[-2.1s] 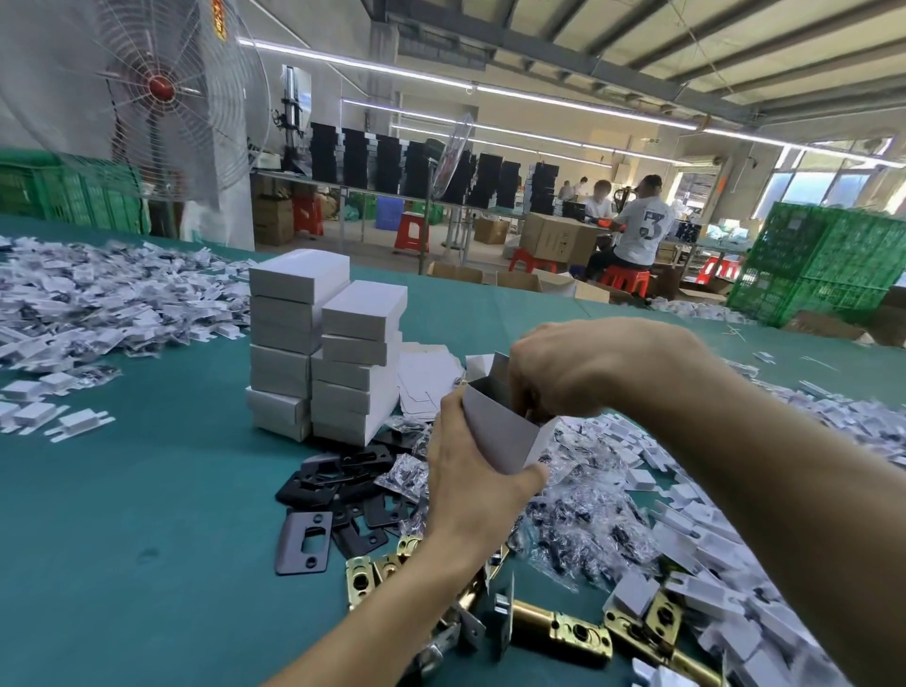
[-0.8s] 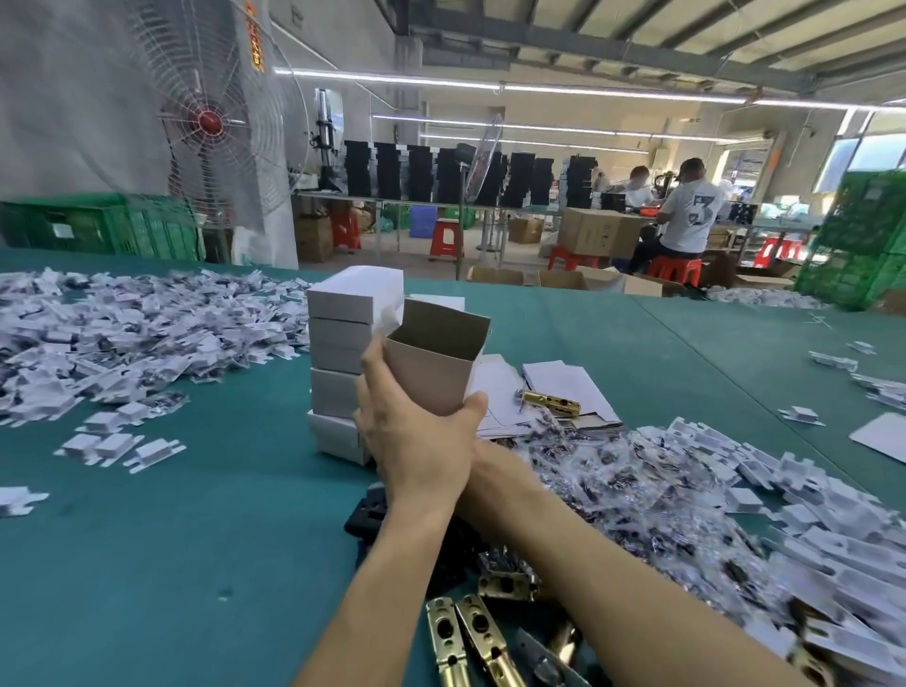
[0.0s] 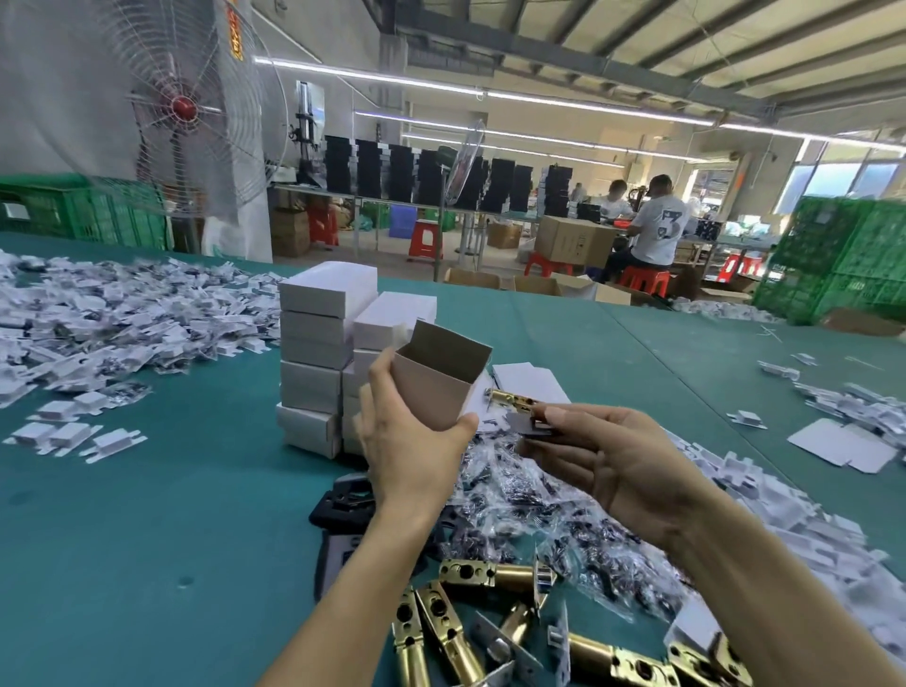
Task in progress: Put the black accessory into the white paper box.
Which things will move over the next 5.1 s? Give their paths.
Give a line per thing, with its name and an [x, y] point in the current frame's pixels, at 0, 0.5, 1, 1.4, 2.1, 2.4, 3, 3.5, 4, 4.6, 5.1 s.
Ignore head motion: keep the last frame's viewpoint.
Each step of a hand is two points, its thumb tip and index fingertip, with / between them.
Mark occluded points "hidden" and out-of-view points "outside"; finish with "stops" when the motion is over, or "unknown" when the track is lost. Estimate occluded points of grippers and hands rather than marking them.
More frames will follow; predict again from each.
white paper box: [437, 375] [455, 394] [449, 403] [477, 411] [459, 389] [481, 394] [476, 399] [497, 411] [501, 408] [510, 410] [522, 418]
black strike plate: [531, 424] [466, 372] [444, 379] [475, 378] hidden hidden hidden hidden hidden hidden hidden
small bag of black screws: hidden hidden hidden hidden hidden [549, 505] [550, 416] [493, 381] hidden hidden hidden
left hand: [473, 408]/[398, 347] [483, 431]/[419, 356] [488, 434]/[424, 359] [499, 448]/[449, 369] [501, 421]/[415, 354] [526, 429]/[445, 347] [515, 432]/[442, 356] [546, 445]/[476, 361] [533, 439]/[471, 366] [535, 448]/[501, 380] [561, 450]/[507, 379]
right hand: [544, 421]/[525, 420] [481, 360]/[472, 362] [492, 380]/[486, 386] [489, 347]/[507, 365] [546, 361]/[542, 374] [544, 515]/[542, 491] [556, 415]/[557, 404] [523, 391]/[526, 390] [511, 424]/[503, 398] [526, 437]/[514, 392] [543, 428]/[525, 409]

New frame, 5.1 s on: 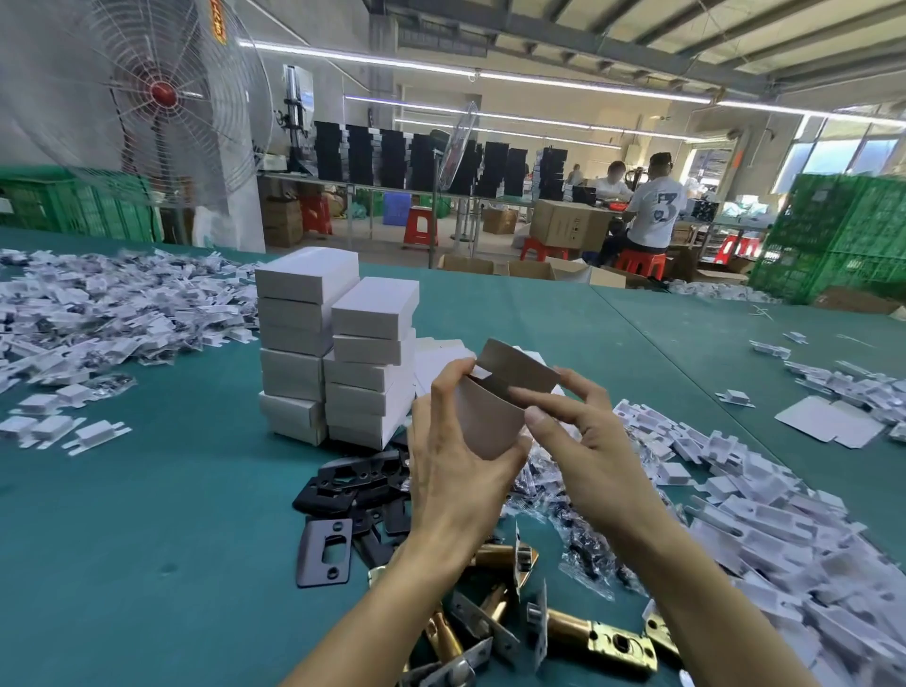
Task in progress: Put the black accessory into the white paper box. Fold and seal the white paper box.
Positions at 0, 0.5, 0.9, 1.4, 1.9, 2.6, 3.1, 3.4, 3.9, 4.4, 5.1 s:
white paper box: [500, 399] [505, 414] [498, 415] [500, 411] [480, 402] [511, 364] [398, 260] [396, 279] [402, 277] [373, 280] [373, 280]
left hand: [539, 431]/[482, 360] [535, 449]/[491, 367] [544, 437]/[484, 353] [535, 442]/[491, 354] [533, 419]/[456, 332] [554, 400]/[485, 315] [421, 264]/[364, 254] [412, 286]/[367, 268] [406, 295]/[377, 242] [459, 442]/[462, 444] [452, 447]/[450, 454]
right hand: [521, 409]/[501, 391] [517, 396]/[534, 368] [511, 403]/[513, 386] [514, 390]/[521, 392] [494, 420]/[482, 382] [556, 351]/[550, 336] [535, 451]/[518, 434] [540, 461]/[522, 452] [535, 466]/[519, 459] [551, 411]/[529, 403] [536, 400]/[561, 402]

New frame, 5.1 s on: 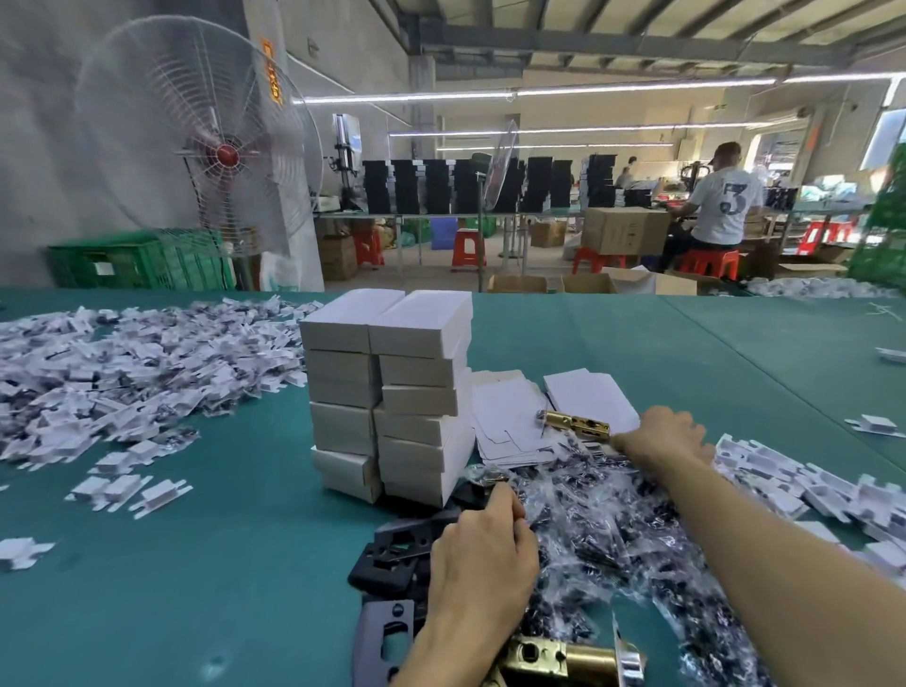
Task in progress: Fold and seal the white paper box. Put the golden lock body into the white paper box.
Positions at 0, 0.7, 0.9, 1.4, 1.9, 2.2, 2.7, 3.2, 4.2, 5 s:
white paper box: [592, 401] [647, 391] [670, 393] [629, 338] [516, 486] [478, 486] [468, 467] [464, 463] [528, 469] [525, 489]
flat white box blank: hidden [600, 402] [600, 402] [600, 402] [600, 402] [600, 402] [613, 367] [558, 406] [575, 394] [589, 400]
left hand: [522, 508]/[520, 518] [522, 510]/[521, 520] [521, 509]/[521, 520] [528, 500]/[524, 517] [496, 395]/[558, 425] [542, 441]/[471, 403] [500, 421]/[463, 398] [510, 423]/[463, 402] [564, 418]/[526, 415] [554, 424]/[545, 437]
right hand: [614, 439]/[645, 440] [677, 422]/[672, 421] [696, 424]/[719, 418] [652, 402]/[654, 400] [567, 535]/[564, 564] [601, 482]/[590, 473] [579, 400]/[587, 363] [539, 441]/[532, 413] [550, 429]/[532, 429] [536, 441]/[519, 452]

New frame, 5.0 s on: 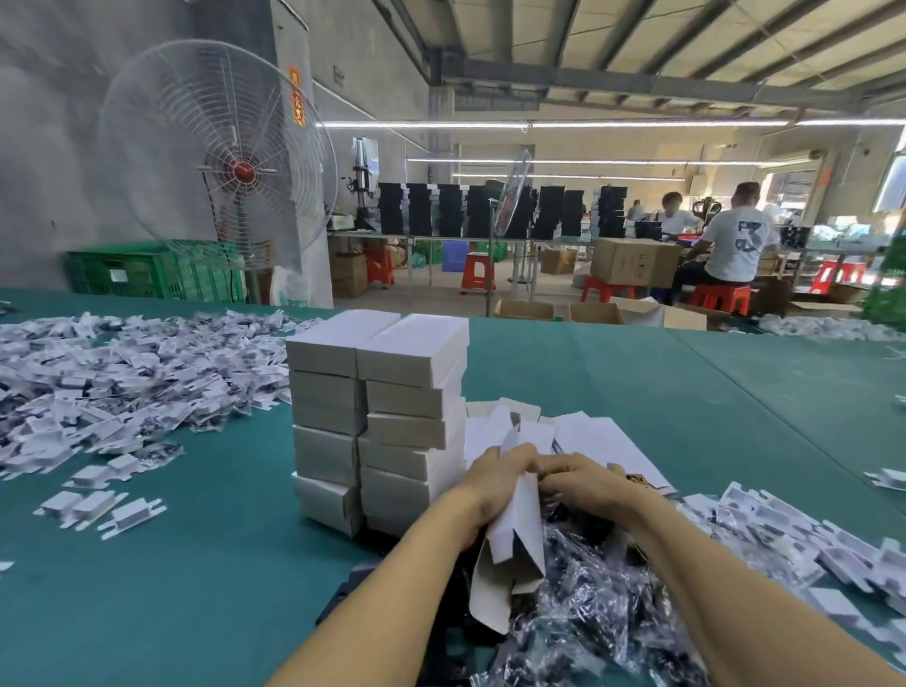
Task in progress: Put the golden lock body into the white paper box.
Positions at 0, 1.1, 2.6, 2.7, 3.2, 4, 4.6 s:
white paper box: [515, 531] [519, 524] [515, 520] [520, 507] [534, 540] [570, 528] [561, 535]
golden lock body: [637, 482] [552, 419] [564, 458] stops
flat white box blank: [587, 439] hidden [598, 458] stops
left hand: [549, 462]/[541, 474] [532, 482]/[522, 474] [540, 468]/[525, 475] [539, 452]/[528, 460] [577, 459]/[532, 403] [618, 560]/[565, 488] [589, 579]/[527, 448]
right hand: [531, 478]/[513, 489] [548, 422]/[540, 411] [624, 454]/[611, 436] [610, 441]/[596, 441] [543, 480]/[520, 451] [564, 501]/[570, 474] [570, 502]/[575, 499]

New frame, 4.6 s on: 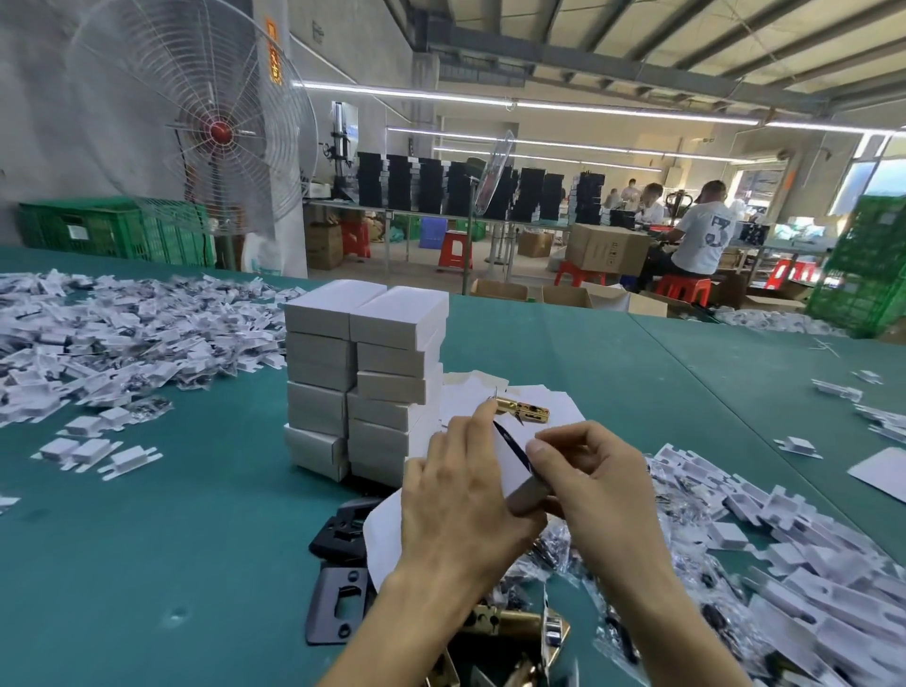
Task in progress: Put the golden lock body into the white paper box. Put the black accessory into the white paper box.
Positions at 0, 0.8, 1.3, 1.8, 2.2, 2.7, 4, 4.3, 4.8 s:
white paper box: [518, 470] [491, 457] [513, 459] [509, 456] [517, 499] [529, 436] [470, 391] [527, 442] [552, 469]
golden lock body: [510, 623] [510, 623] [510, 623] [510, 623] [510, 623] [510, 623] [586, 440] [683, 374] [613, 444]
left hand: [538, 504]/[495, 402] [506, 458]/[486, 410] [557, 485]/[527, 388] [555, 469]/[521, 408] [565, 450]/[512, 394] [482, 391]/[402, 357] [511, 448]/[433, 353] [560, 492]/[508, 391] [559, 524]/[542, 424]
right hand: [527, 444]/[531, 441] [493, 462]/[479, 425] [539, 423]/[526, 409] [513, 438]/[510, 423] [563, 411]/[545, 389] [544, 470]/[537, 415] [578, 466]/[593, 369] [648, 387]/[724, 298] [597, 425]/[615, 363]

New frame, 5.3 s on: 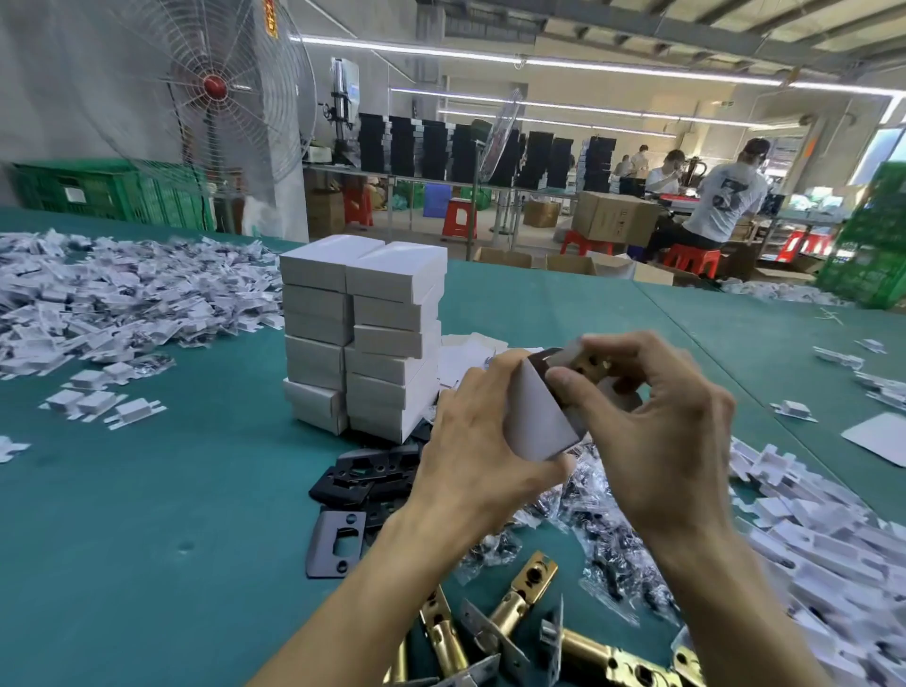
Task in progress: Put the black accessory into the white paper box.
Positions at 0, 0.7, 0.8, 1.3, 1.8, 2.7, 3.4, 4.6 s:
white paper box: [541, 407] [530, 371] [531, 374] [531, 386] [540, 393] [522, 376] [538, 374] [522, 407]
left hand: [573, 460]/[540, 363] [570, 410]/[526, 344] [571, 416]/[530, 343] [574, 436]/[519, 326] [578, 438]/[531, 333] [579, 406]/[497, 292] [580, 426]/[500, 313] [560, 458]/[497, 363]
right hand: [555, 370]/[574, 347] [540, 381]/[525, 397] [544, 379]/[530, 368] [561, 364]/[561, 345] [561, 371]/[564, 366] [548, 384]/[535, 331] [624, 337]/[623, 318] [680, 412]/[656, 395]

